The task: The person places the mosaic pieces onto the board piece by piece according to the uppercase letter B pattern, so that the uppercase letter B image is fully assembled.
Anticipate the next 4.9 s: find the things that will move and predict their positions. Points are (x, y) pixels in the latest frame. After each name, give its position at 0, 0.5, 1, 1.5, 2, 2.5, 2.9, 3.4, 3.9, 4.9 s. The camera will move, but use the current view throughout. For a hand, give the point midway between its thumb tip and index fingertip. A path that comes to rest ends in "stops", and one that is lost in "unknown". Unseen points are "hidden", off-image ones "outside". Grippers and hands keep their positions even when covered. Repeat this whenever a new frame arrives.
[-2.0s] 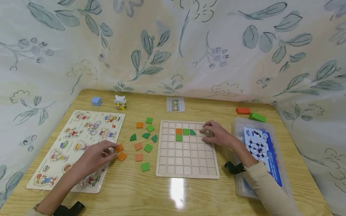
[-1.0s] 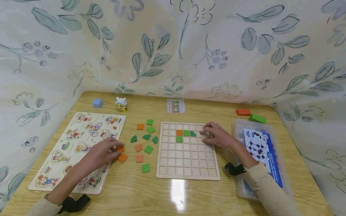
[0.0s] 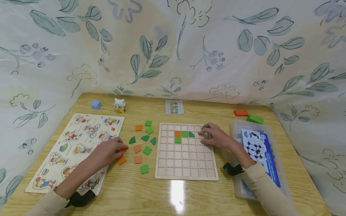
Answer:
orange square tile: (123, 149) (126, 143) (129, 141) (144, 140) (187, 139) (192, 140) stops
left hand: (127, 151) (131, 147) (134, 145) (150, 143) (192, 143) (197, 143) (197, 144) (197, 145) (196, 145) (129, 147)

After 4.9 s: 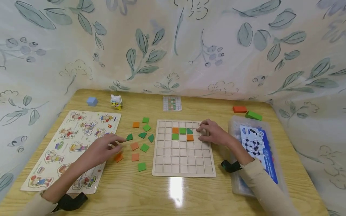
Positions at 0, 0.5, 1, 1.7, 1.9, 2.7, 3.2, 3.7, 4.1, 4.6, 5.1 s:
orange square tile: (118, 157) (118, 157) (119, 157) (119, 159) (119, 158) (129, 154) (168, 147) (174, 143) stops
left hand: (126, 146) (119, 156) (123, 159) (124, 160) (124, 160) (134, 156) (172, 151) (178, 147) stops

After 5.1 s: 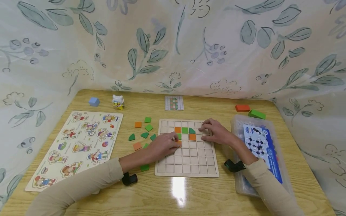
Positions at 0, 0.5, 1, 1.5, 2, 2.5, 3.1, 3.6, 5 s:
light green square tile: (146, 146) (146, 146) (146, 146) (146, 146) (146, 146) (147, 148) (148, 149) (150, 148) (176, 143)
left hand: (181, 148) (159, 146) (131, 152) (136, 153) (147, 149) (148, 147) (151, 150) (153, 149) (179, 146)

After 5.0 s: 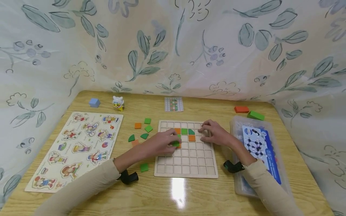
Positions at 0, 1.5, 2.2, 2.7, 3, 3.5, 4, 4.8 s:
light green square tile: (176, 144) (186, 144) stops
left hand: (179, 146) (189, 148) (189, 148) (176, 149) (141, 144) (132, 139) stops

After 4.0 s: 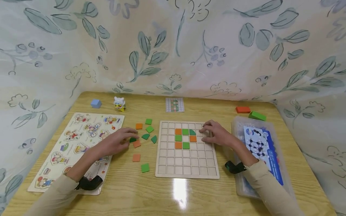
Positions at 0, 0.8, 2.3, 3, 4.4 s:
dark green quarter-circle tile: (132, 140) (130, 137) (182, 143) (193, 144) (193, 145)
left hand: (134, 140) (134, 141) (185, 146) (197, 148) (154, 154)

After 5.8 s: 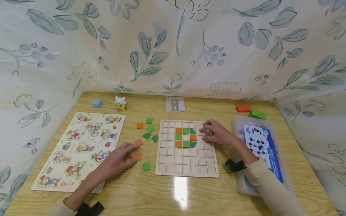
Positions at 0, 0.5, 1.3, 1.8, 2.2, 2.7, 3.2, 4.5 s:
pale orange square tile: (137, 156) (137, 156) (138, 156) (138, 157) (138, 156) (138, 157) (140, 157) (149, 153)
left hand: (139, 153) (140, 154) (142, 158) (143, 158) (142, 158) (142, 158) (144, 158) (153, 156)

